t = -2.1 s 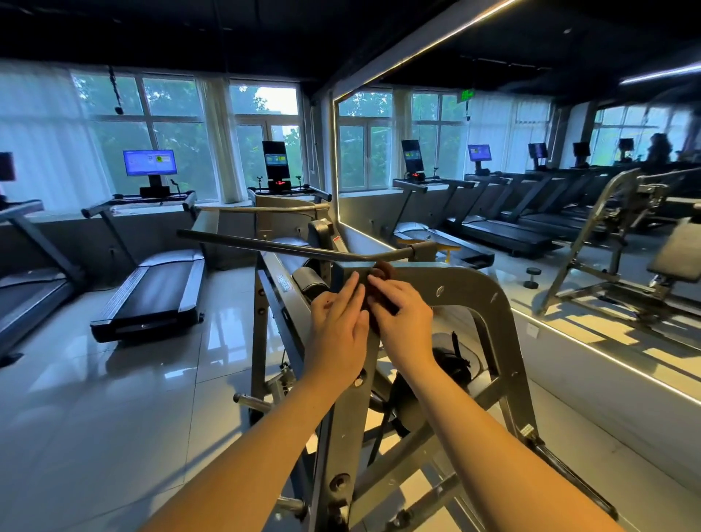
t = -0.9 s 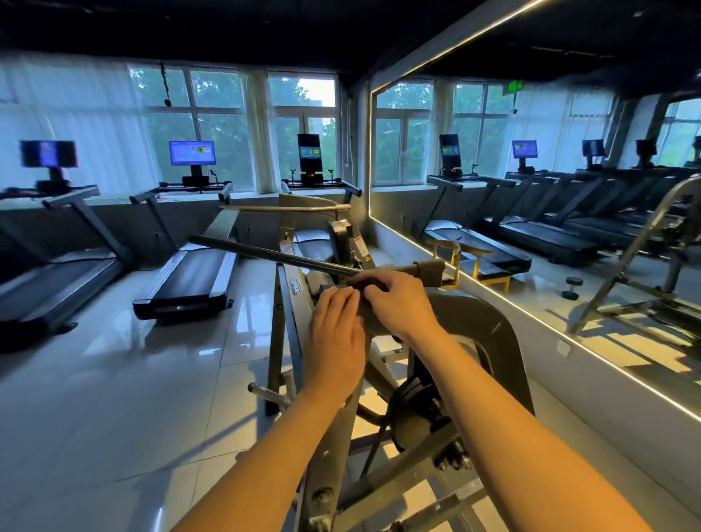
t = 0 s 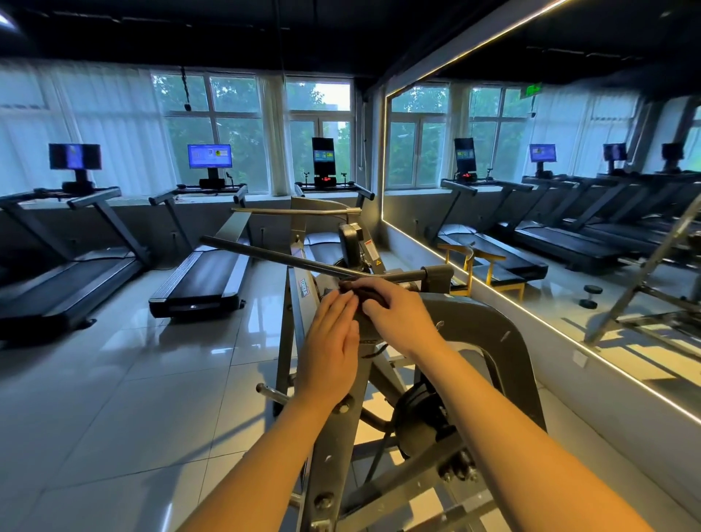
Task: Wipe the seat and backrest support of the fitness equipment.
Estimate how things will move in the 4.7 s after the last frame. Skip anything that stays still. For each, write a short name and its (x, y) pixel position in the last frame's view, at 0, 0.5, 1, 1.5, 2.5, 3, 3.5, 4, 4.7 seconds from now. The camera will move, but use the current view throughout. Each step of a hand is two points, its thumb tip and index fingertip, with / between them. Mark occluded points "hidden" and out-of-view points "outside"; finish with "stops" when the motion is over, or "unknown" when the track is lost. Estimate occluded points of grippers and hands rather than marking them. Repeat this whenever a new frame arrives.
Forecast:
brown cleaning cloth: (365, 294) (359, 297) (377, 293) (343, 298) (348, 386) (351, 389) (364, 404) (358, 421) (320, 478)
left hand: (352, 320)/(352, 291) (348, 329)/(346, 296) (345, 330)/(343, 295) (338, 342)/(334, 309) (331, 406)/(329, 375) (327, 417)/(328, 385) (331, 424)/(328, 392) (325, 446)/(323, 416) (302, 476)/(313, 448)
right hand: (363, 297)/(350, 281) (365, 299)/(353, 280) (376, 295)/(367, 278) (348, 321)/(341, 296) (353, 384)/(349, 367) (356, 384)/(354, 369) (369, 402)/(366, 387) (364, 420)/(362, 404) (327, 477)/(326, 467)

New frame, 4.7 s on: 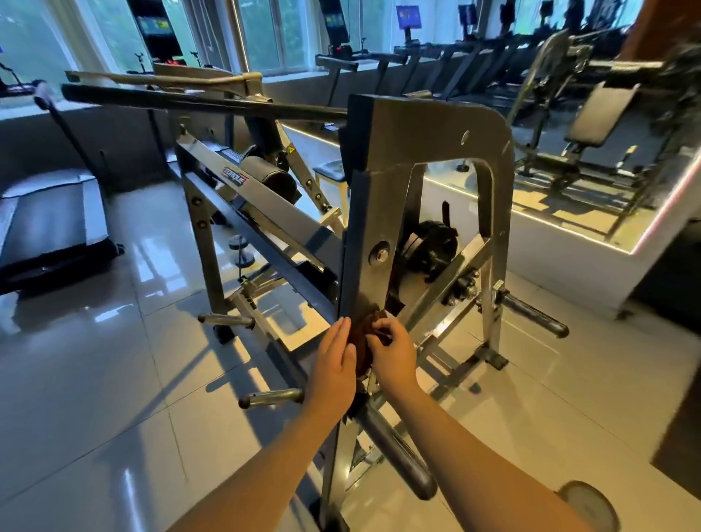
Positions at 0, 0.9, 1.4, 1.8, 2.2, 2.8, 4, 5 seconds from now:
brown cleaning cloth: (365, 338) (363, 332) (364, 342) (377, 329) (375, 371) (391, 403) (346, 494) (339, 477)
left hand: (349, 342)/(345, 316) (345, 350)/(345, 331) (349, 358)/(345, 337) (364, 365)/(347, 348) (380, 391)/(362, 378) (376, 407)/(384, 405) (344, 501)/(342, 481) (329, 491)/(328, 475)
right hand: (369, 335)/(368, 325) (370, 322)/(369, 315) (371, 332)/(370, 326) (384, 324)/(384, 317) (382, 368)/(377, 364) (388, 409)/(377, 385) (345, 490)/(339, 472) (340, 473)/(340, 467)

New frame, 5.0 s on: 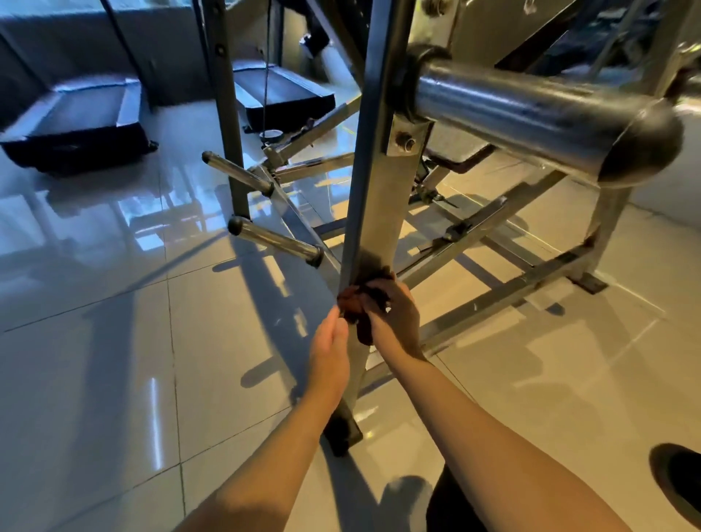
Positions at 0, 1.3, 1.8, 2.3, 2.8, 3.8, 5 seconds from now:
brown cleaning cloth: (360, 305) (366, 312) (360, 319) (354, 328) (358, 367) (350, 355) (343, 343)
left hand: (340, 316)/(342, 302) (345, 337)/(341, 315) (342, 345)/(352, 332) (340, 351)/(346, 336) (342, 371)/(337, 352) (333, 358)/(336, 339) (323, 365)/(334, 356)
right hand: (363, 298)/(364, 288) (377, 307)/(377, 301) (361, 310)/(364, 302) (363, 316)/(363, 308) (363, 352)/(358, 345) (354, 340)/(353, 335) (339, 336)/(333, 329)

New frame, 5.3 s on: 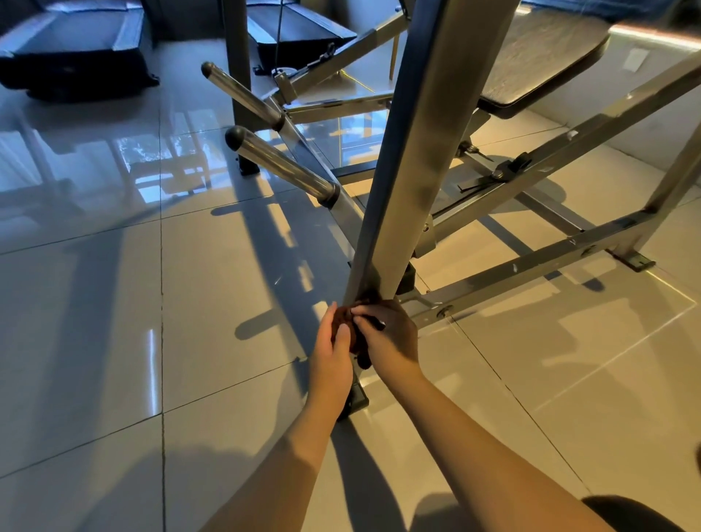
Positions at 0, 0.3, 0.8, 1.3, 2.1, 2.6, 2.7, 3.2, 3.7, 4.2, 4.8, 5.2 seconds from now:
brown cleaning cloth: (353, 329) (357, 311) (358, 345) (369, 355) (353, 353) (347, 371) (348, 370) (353, 328) (359, 180) hidden hidden hidden
left hand: (342, 323)/(335, 299) (371, 316)/(357, 289) (363, 350)/(366, 342) (359, 350)/(356, 326) (331, 362)/(336, 345) (331, 376)/(333, 357) (330, 374)/(333, 359) (337, 329)/(344, 316) (326, 148)/(330, 161) unknown
right hand: (361, 317)/(353, 313) (383, 308)/(371, 300) (394, 340)/(388, 336) (378, 340)/(379, 332) (361, 346)/(366, 339) (351, 372)/(351, 367) (355, 362)/(360, 354) (366, 313)/(370, 307) (392, 169)/(381, 143) unknown

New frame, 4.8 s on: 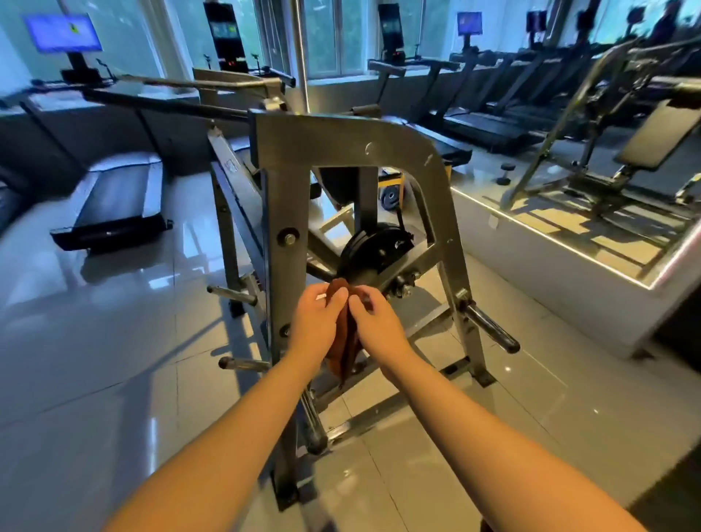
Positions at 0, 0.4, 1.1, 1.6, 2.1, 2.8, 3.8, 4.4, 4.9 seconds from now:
brown cleaning cloth: (343, 329) (375, 264) (384, 164) (367, 161) (363, 157) (395, 147) (390, 165) (378, 171) (355, 168)
left hand: (341, 287)/(341, 288) (367, 227)/(365, 227) (390, 164)/(375, 137) (359, 163)/(342, 136) (358, 157)/(341, 135) (404, 158)/(395, 132) (396, 175)/(380, 153) (372, 173)/(355, 149) (353, 165)/(330, 144)
right hand: (353, 294)/(350, 290) (379, 237)/(380, 223) (392, 148)/(379, 139) (389, 142)/(380, 117) (407, 141)/(395, 113) (409, 134)/(393, 116) (407, 139)/(393, 118) (405, 142)/(394, 121) (403, 142)/(390, 124)

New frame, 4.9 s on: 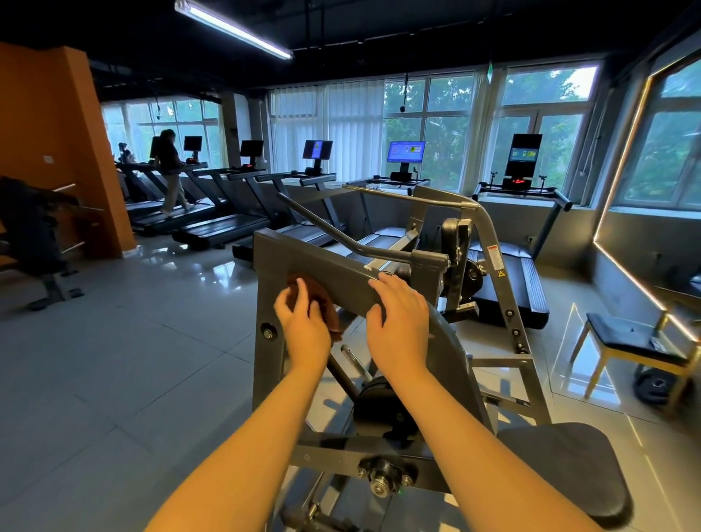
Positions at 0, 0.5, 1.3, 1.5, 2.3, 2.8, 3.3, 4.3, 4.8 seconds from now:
brown cleaning cloth: (321, 305) (304, 250) (273, 253) (277, 251) (287, 234) (291, 232) (345, 260) (407, 280) (401, 280)
left hand: (316, 301)/(302, 274) (321, 278)/(303, 243) (261, 241)/(264, 224) (271, 251)/(270, 227) (291, 254)/(289, 231) (296, 249)/(295, 235) (335, 263)/(340, 251) (400, 288)/(396, 273) (395, 283)/(393, 271)
right hand: (376, 303)/(371, 279) (316, 264)/(307, 249) (285, 234)/(282, 233) (288, 232)/(285, 229) (296, 234)/(292, 234) (299, 237)/(294, 236) (357, 261)/(349, 251) (417, 283)/(408, 277) (414, 285)/(406, 277)

